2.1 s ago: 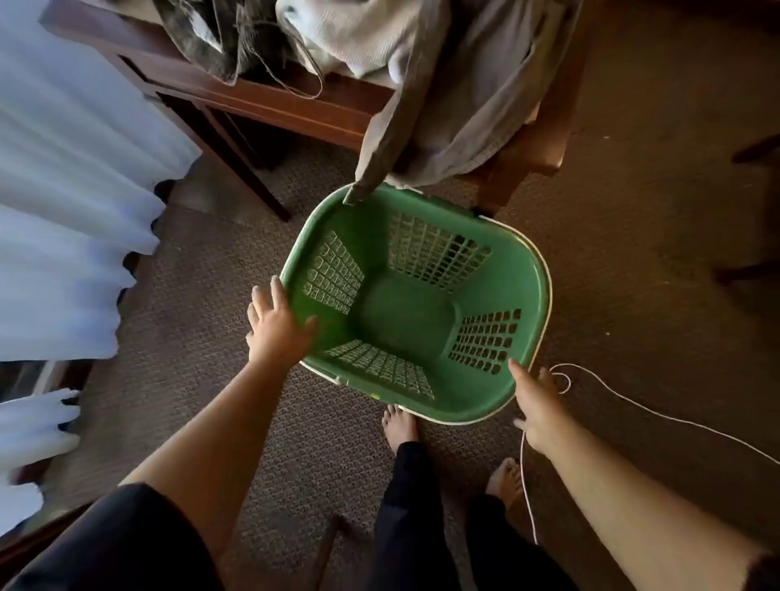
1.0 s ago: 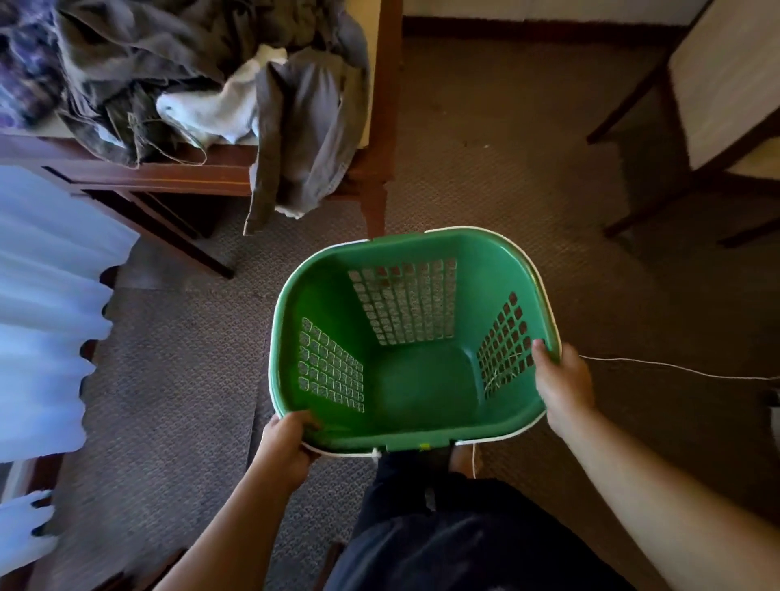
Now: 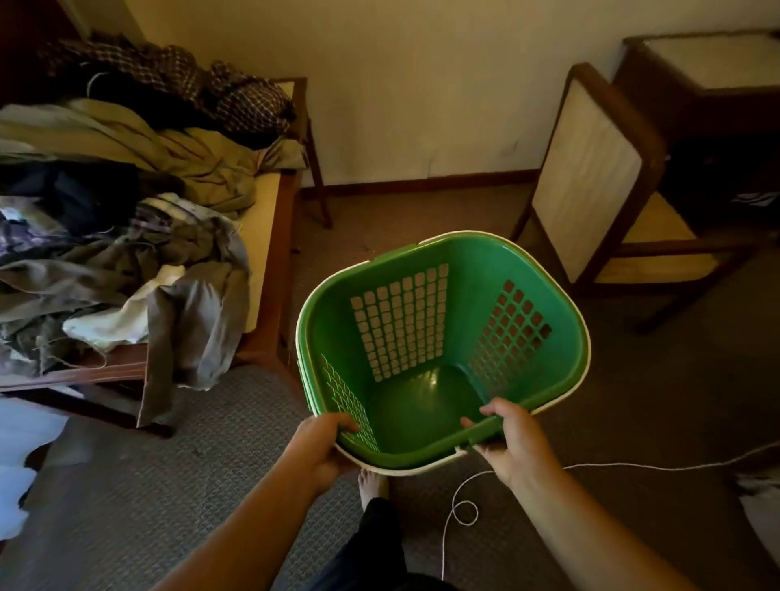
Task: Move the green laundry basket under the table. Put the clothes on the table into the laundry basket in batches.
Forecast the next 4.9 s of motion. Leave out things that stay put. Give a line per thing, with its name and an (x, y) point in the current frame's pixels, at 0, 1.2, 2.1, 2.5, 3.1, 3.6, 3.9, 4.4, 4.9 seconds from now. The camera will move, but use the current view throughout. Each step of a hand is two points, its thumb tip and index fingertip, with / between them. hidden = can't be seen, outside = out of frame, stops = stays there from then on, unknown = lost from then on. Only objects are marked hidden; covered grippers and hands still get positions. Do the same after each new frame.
green laundry basket: (436, 351) (404, 238) (362, 303) (365, 302) (361, 293) stops
left hand: (360, 433)/(353, 421) (418, 292)/(406, 290) (395, 363)/(383, 370) (397, 353)/(384, 372) (414, 278)/(376, 273) (359, 232)/(318, 222) (322, 219)/(275, 209) (238, 262)/(186, 252) (192, 288)/(87, 279)
right hand: (478, 415)/(486, 404) (451, 240)/(451, 237) (404, 293)/(405, 293) (410, 291)/(416, 290) (416, 265)/(386, 248) (385, 213)/(350, 191) (342, 196)/(304, 174) (249, 247)/(201, 220) (181, 241)/(172, 242)

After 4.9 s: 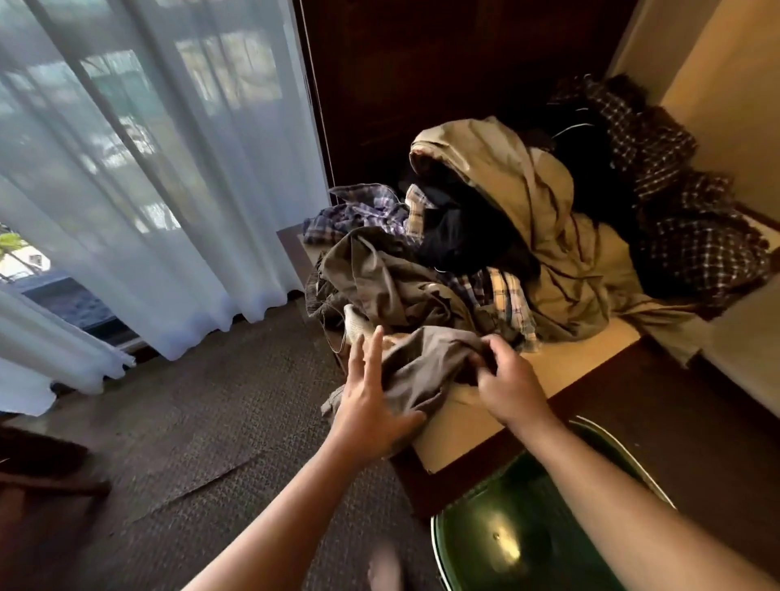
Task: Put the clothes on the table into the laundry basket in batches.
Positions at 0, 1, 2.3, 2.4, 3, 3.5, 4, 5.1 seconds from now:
gray-brown trousers: (402, 329) (360, 312) (368, 359) (370, 366) (438, 435) (535, 518) (534, 577) (488, 535)
white cloth: (360, 327) (360, 327) (488, 380) (488, 388) (555, 434) (569, 455) hidden (516, 489)
left hand: (431, 414)/(382, 326) (365, 305)/(314, 248) (330, 328)/(334, 326) (329, 334)/(333, 335) (399, 400)/(400, 400) (530, 513)/(539, 505) (521, 582)/(531, 575) outside/(625, 562)
right hand: (475, 358)/(468, 349) (384, 349)/(395, 330) (387, 379)/(422, 326) (390, 381)/(417, 342) (476, 466)/(500, 444) (626, 561)/(633, 535) outside/(630, 589) outside/(694, 565)

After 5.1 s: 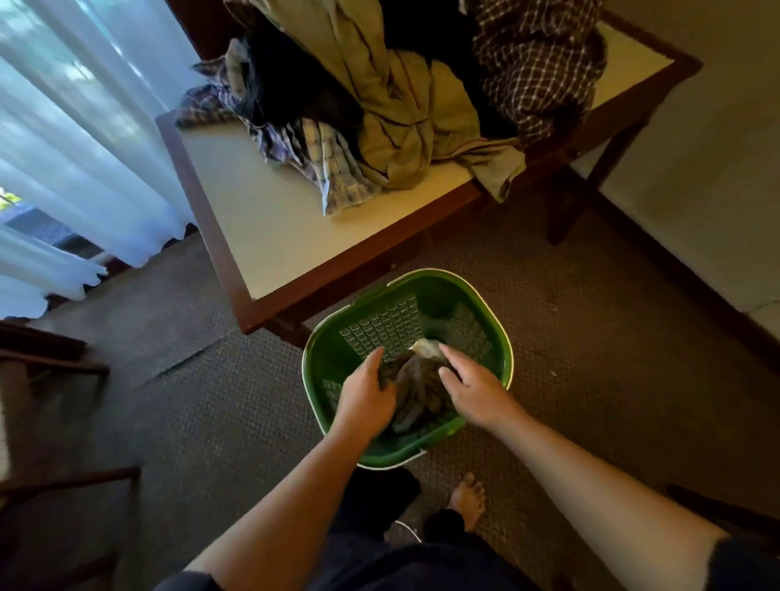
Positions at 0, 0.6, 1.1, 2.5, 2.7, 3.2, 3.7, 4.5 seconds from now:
khaki trousers: (390, 97) (390, 97) (390, 97) (363, 48) (385, 57) (370, 84) (426, 81) (374, 124)
left hand: (390, 380)/(380, 343) (409, 234)/(389, 191) (417, 132)/(379, 103) (385, 44)/(371, 31) (421, 71)/(409, 51) (407, 95)/(366, 77) (436, 44)/(430, 36) (359, 119)/(369, 127)
right hand: (439, 366)/(439, 344) (431, 226)/(431, 194) (438, 108)/(420, 81) (380, 7)/outside (411, 19)/(389, 19) outside outside outside/(460, 5)

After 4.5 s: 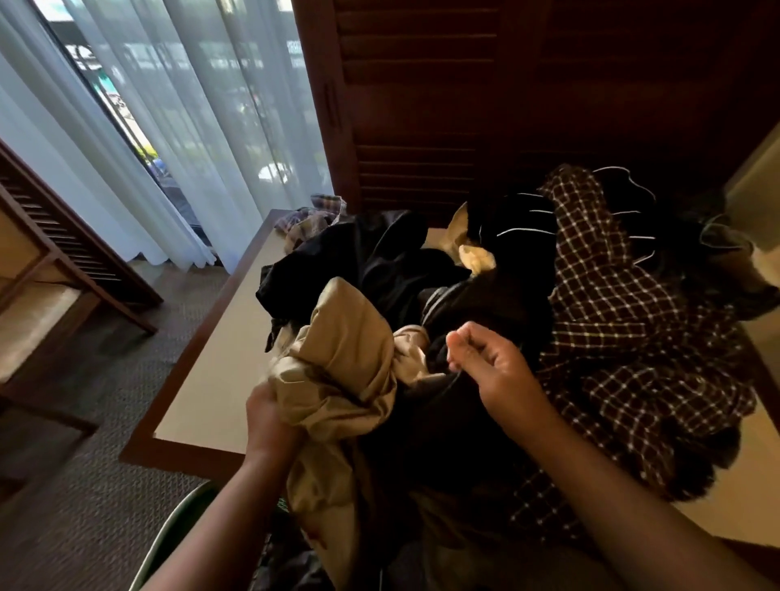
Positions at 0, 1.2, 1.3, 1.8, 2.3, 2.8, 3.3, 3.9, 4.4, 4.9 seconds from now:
khaki trousers: (341, 378) (266, 525) (251, 542) outside outside (295, 553) (321, 528) (306, 529) (304, 555) (252, 553)
dark brown shorts: (469, 347) (336, 474) (309, 472) outside outside outside outside outside hidden hidden
black garment with white piping: (353, 262) (353, 262) (353, 262) (353, 262) (353, 262) (353, 262) (353, 262) (353, 262) (353, 262) (379, 352)
left hand: (302, 382)/(307, 395) (255, 511)/(259, 505) (226, 544)/(231, 538) outside outside outside outside outside/(251, 506) outside outside
right hand: (447, 333)/(452, 364) (372, 498)/(369, 438) (355, 494)/(353, 457) outside outside outside (326, 519)/(317, 467) (294, 556)/(289, 551) outside/(322, 512) (333, 579)/(340, 543)

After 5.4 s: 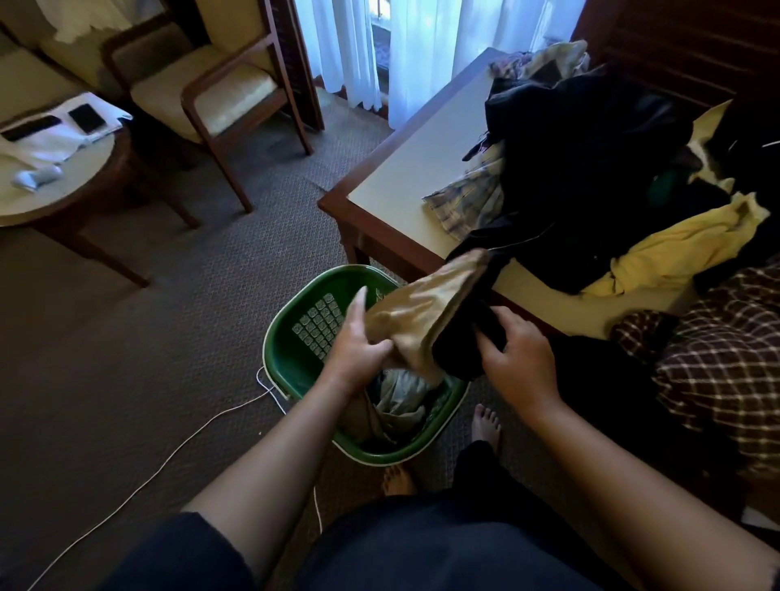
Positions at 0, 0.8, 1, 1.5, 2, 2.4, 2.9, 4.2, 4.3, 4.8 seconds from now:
khaki trousers: (408, 335) (397, 381) (397, 381) (397, 381) (397, 381) (397, 381) (397, 381) hidden hidden hidden
black garment with white piping: (536, 232) (568, 206) (612, 195) (712, 129) (658, 158) (601, 157) (510, 193) (344, 337) (352, 350) (354, 358)
dark gray garment: hidden hidden hidden outside outside outside (641, 112) (453, 351) (451, 359) (437, 333)
left hand: (399, 344)/(370, 283) (517, 256)/(519, 235) (528, 269)/(556, 240) (639, 169)/(629, 94) (586, 200)/(580, 195) (558, 207)/(547, 228) (480, 219)/(472, 203) (340, 321)/(310, 313) (353, 322)/(303, 320) (441, 365)/(429, 313)
right hand: (477, 326)/(480, 319) (512, 297)/(570, 202) (567, 259)/(644, 163) (645, 181)/(640, 170) (617, 214)/(608, 186) (629, 169)/(606, 149) (608, 138)/(605, 123) (446, 368)/(449, 331) (442, 371)/(443, 337) (430, 319)/(450, 286)

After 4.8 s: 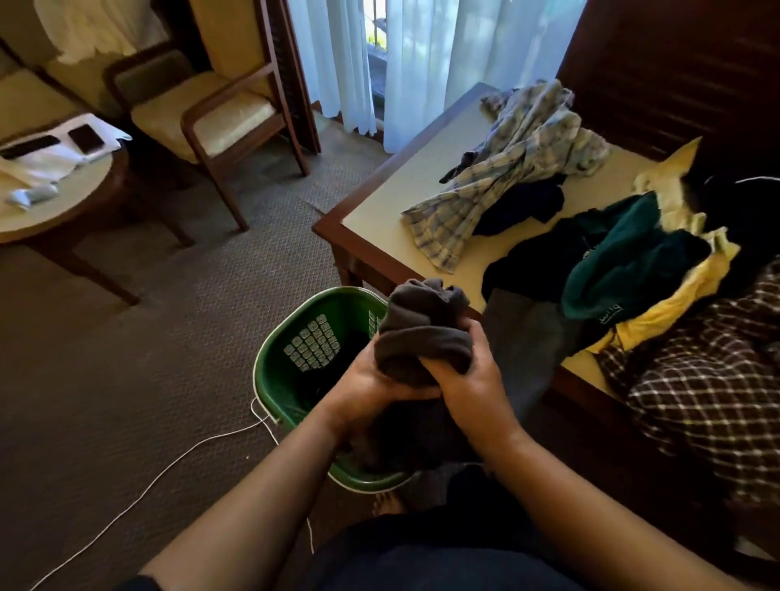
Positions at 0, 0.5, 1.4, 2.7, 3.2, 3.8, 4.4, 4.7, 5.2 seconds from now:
dark gray garment: (427, 359) (369, 352) (401, 404) (396, 410) (396, 410) hidden hidden hidden hidden
purple and cream plaid shirt: (512, 165) (512, 165) (512, 165) (512, 165) (512, 165) (507, 168) (488, 177) (427, 194) (395, 273)
blue garment: (522, 205) (522, 205) (522, 205) (522, 205) (522, 205) (522, 205) (522, 205) (522, 205) (533, 217)
left hand: (430, 393)/(419, 340) (373, 354)/(367, 324) (390, 431)/(388, 394) (394, 362)/(393, 328) (509, 220)/(504, 189) (538, 149)/(547, 123) (571, 130)/(559, 68) (519, 137)/(508, 146) (455, 227)/(421, 201)
right hand: (418, 349)/(438, 315) (441, 417)/(435, 390) (439, 426)/(462, 413) (415, 370)/(417, 336) (541, 244)/(544, 212) (609, 169)/(605, 135) (599, 108)/(604, 92) (554, 130)/(575, 73) (514, 249)/(512, 219)

